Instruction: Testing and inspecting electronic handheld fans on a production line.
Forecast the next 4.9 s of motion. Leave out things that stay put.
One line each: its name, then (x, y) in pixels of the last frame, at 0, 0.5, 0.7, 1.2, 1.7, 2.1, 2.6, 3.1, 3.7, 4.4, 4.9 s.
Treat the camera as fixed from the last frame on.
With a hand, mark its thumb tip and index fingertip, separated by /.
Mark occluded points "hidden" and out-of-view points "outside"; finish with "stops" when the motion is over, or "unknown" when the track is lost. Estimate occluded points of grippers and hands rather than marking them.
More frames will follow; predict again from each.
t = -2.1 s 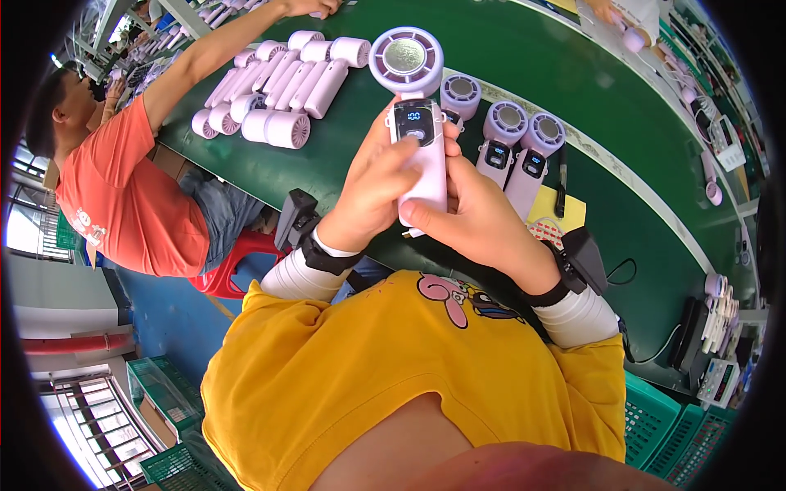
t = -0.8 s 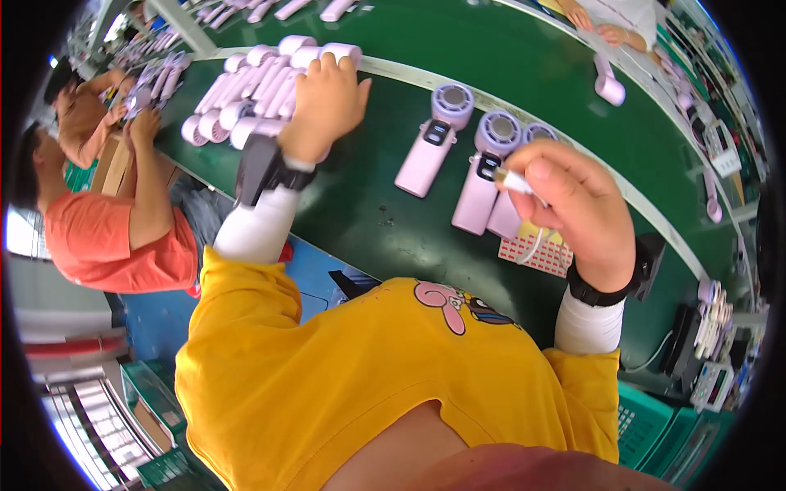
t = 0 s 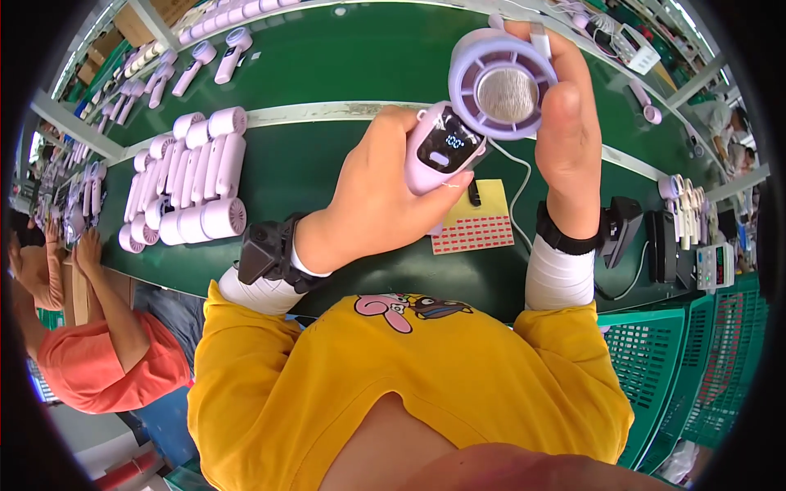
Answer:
lilac handheld fan: (457, 135) (453, 183) (447, 184) (225, 197) (140, 384) (193, 459) (416, 140) (439, 120) (130, 147) (213, 84) (379, 20)
white charging cable: (539, 39) (515, 167) (497, 223) (556, 51) (566, 79) (513, 77) (476, 135) (483, 121) (586, 118) (575, 206) (597, 83)
left hand: (463, 182)/(424, 117) (440, 194)/(434, 145) (453, 198)/(455, 139) (197, 172)/(277, 73) (181, 462)/(93, 418) (182, 199)/(135, 119) (407, 140)/(446, 122) (419, 177)/(449, 88) (126, 286)/(144, 120) (202, 150)/(211, 86) (388, 43)/(377, 37)
right hand: (567, 81)/(525, 30) (546, 69)/(464, 70) (563, 87)/(483, 62) (589, 72)/(560, 52) (588, 91)/(566, 83) (525, 86)/(516, 86) (498, 148)/(484, 157) (476, 139)/(476, 147) (578, 123)/(564, 125) (565, 110)/(556, 118) (615, 94)/(596, 81)

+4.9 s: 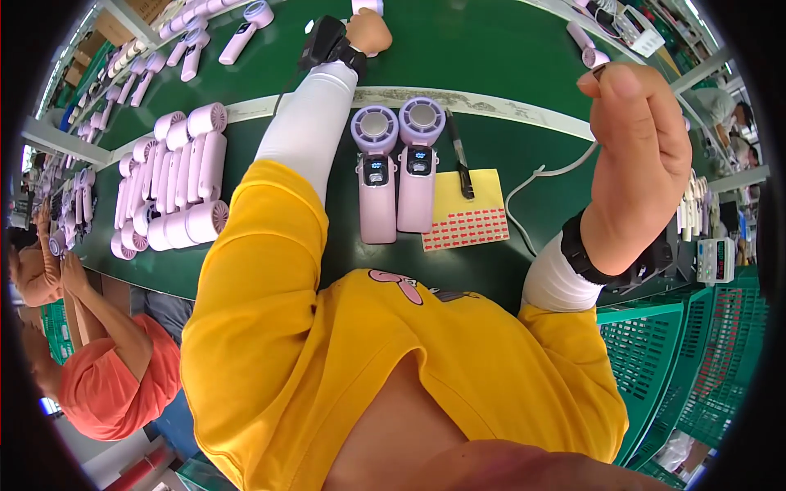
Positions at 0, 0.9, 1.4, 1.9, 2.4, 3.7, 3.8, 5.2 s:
lilac handheld fan: (366, 7) (444, 14) (625, 90) stops
lilac handheld fan: (376, 174) (404, 125) (474, 164) (446, 188) (112, 418) (414, 109) (409, 112) outside
white charging cable: (601, 72) (512, 172) (508, 223) (528, 231) (589, 50) (464, 128) (462, 128) (603, 208)
left hand: (377, 31)/(365, 25) (411, 176)/(376, 136) (449, 195)/(427, 140) (456, 241)/(460, 147) outside/(85, 427) (396, 148)/(428, 67) (394, 150)/(420, 62) outside
right hand: (622, 86)/(600, 69) (531, 40)/(491, 37) (607, 78)/(537, 37) (642, 107)/(576, 56) (622, 65)/(591, 49) (461, 145)/(470, 159) (460, 143)/(468, 157) (726, 162)/(708, 126)

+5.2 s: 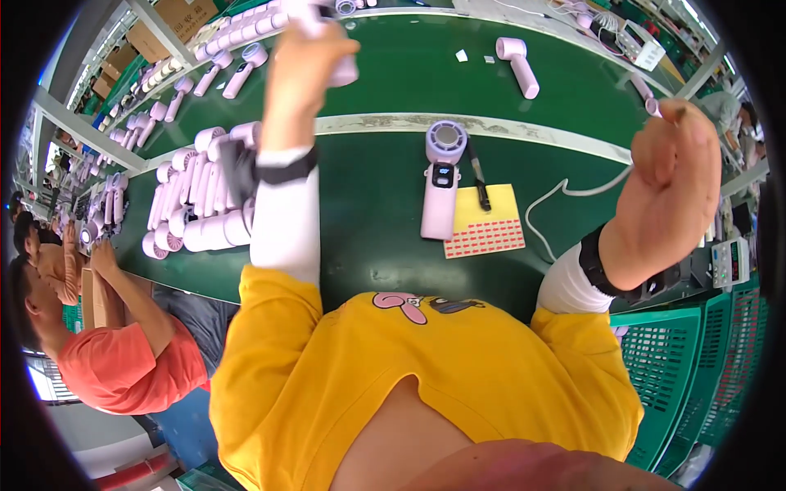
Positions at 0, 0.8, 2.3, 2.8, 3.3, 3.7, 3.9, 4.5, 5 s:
lilac handheld fan: (319, 25) (463, 57) stops
lilac handheld fan: (442, 179) (441, 176) (492, 191) (152, 245) (129, 269) (200, 419) (289, 138) (358, 177) (370, 141)
white charging cable: (583, 191) (573, 74) (519, 255) (533, 72) (546, 73) (495, 97) (469, 123) (463, 151) (451, 138)
left hand: (346, 37)/(332, 25) (445, 199)/(421, 187) (487, 214)/(492, 160) (124, 302)/(130, 193) (167, 422)/(84, 314) (191, 431)/(107, 316) (241, 125)/(320, 79) (392, 178)/(431, 104) (405, 156)/(418, 79)
right hand: (686, 125)/(664, 100) (614, 84)/(579, 62) (585, 58)/(513, 71) (546, 82)/(537, 77) (554, 82)/(553, 83) (503, 107)/(507, 108) (476, 133)/(478, 136) (467, 172)/(479, 171) (451, 140)/(462, 145)

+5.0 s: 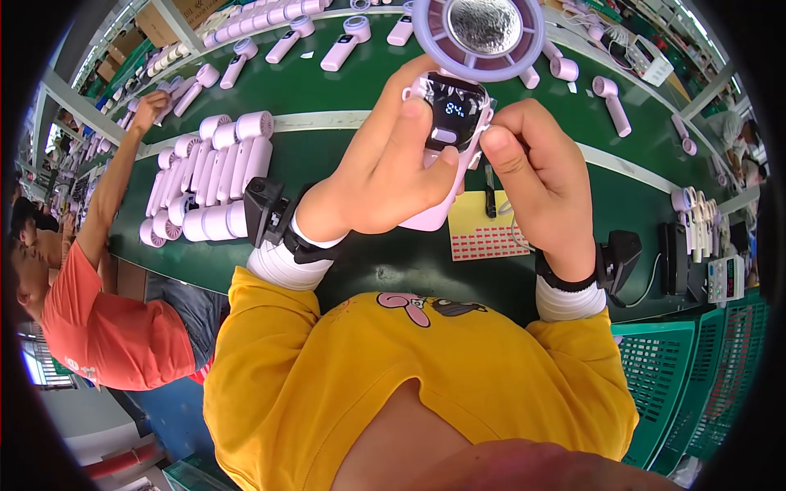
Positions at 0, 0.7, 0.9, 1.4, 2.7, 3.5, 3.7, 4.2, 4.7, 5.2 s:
lilac handheld fan: (452, 117) (130, 226) (331, 81) (363, 97) (338, 150) (355, 138) (356, 139) (354, 146) (335, 163) (344, 171)
white charging cable: (484, 135) (583, 98) (588, 100) (588, 100) (582, 109) (595, 112) stops
left hand: (440, 148)/(455, 75) (190, 217)/(204, 81) (344, 128)/(346, 41) (354, 153)/(368, 40) (348, 193)/(349, 111) (361, 181)/(366, 101) (365, 183)/(369, 104) (361, 188)/(369, 116) (341, 199)/(352, 145) (352, 203)/(360, 149)
right hand: (486, 137)/(493, 143) (599, 110)/(588, 97) (597, 107)/(585, 97) (599, 102)/(587, 97) (600, 116)/(582, 98) (610, 118)/(597, 106) (610, 118)/(597, 106) (614, 118)/(594, 96) (611, 111)/(590, 93) (611, 111)/(590, 88)

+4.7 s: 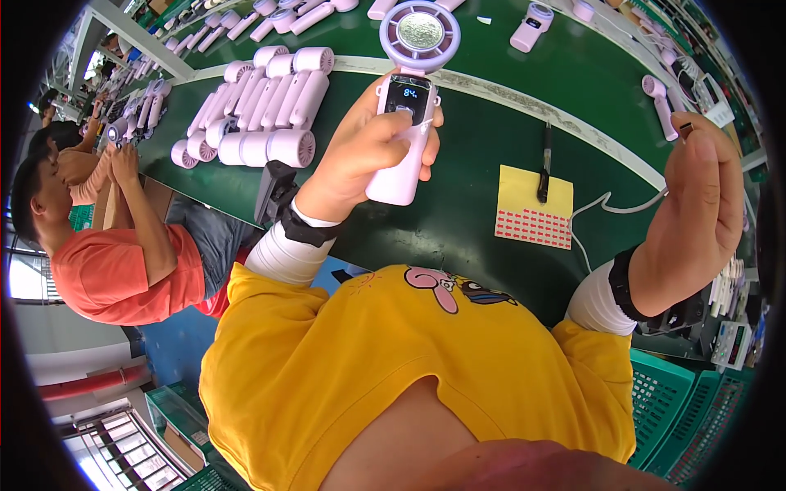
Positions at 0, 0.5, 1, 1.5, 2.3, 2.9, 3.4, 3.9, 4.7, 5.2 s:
lilac handheld fan: (407, 102) (414, 113) (473, 68) (557, 84) (575, 120) (561, 98) (562, 94) (556, 87) stops
white charging cable: (686, 129) (687, 129) (701, 136) (648, 89) (630, 93) (616, 97) (612, 97) (612, 95) (604, 91) (602, 88)
left hand: (404, 141)/(428, 89) (414, 148)/(435, 95) (471, 110)/(489, 26) (543, 129)/(570, 33) (548, 170)/(581, 71) (547, 145)/(572, 54) (550, 127)/(577, 67) (551, 124)/(577, 65) (544, 123)/(570, 64) (550, 119)/(570, 68)
right hand: (701, 140)/(686, 114) (701, 140)/(687, 110) (713, 150)/(701, 131) (645, 112)/(640, 80) (573, 169)/(566, 63) (591, 135)/(593, 81) (596, 124)/(596, 86) (613, 117)/(608, 88) (610, 114)/(594, 86) (607, 107)/(592, 83)

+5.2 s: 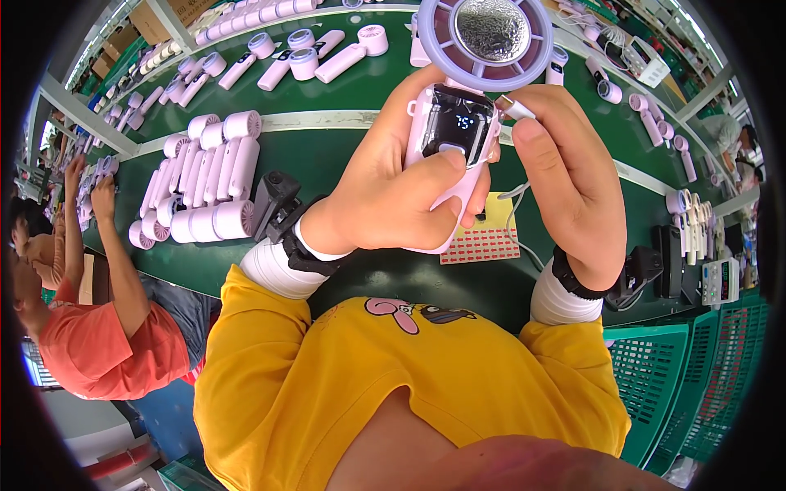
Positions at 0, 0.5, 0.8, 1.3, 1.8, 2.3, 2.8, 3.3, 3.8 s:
lilac handheld fan: (459, 125) (459, 125) (468, 125) (493, 161) (542, 213) (476, 151) (187, 416) (239, 88) (455, 126)
white charging cable: (517, 109) (532, 94) (540, 94) (566, 51) (546, 81) (541, 174) (539, 93) (500, 100) (495, 180)
left hand: (460, 164)/(479, 96) (460, 165)/(475, 81) (462, 164)/(475, 69) (471, 200)/(513, 129) (498, 234)/(509, 189) (442, 180)/(501, 134) (188, 459)/(112, 353) (204, 117)/(277, 69) (421, 150)/(480, 132)
right hand: (525, 129)/(506, 106) (544, 112)/(513, 96) (545, 110)/(518, 101) (615, 83)/(562, 52) (668, 123)/(626, 80) (606, 98)/(584, 71) (548, 99)/(541, 104) (510, 106)/(504, 117) (516, 176)/(512, 187)

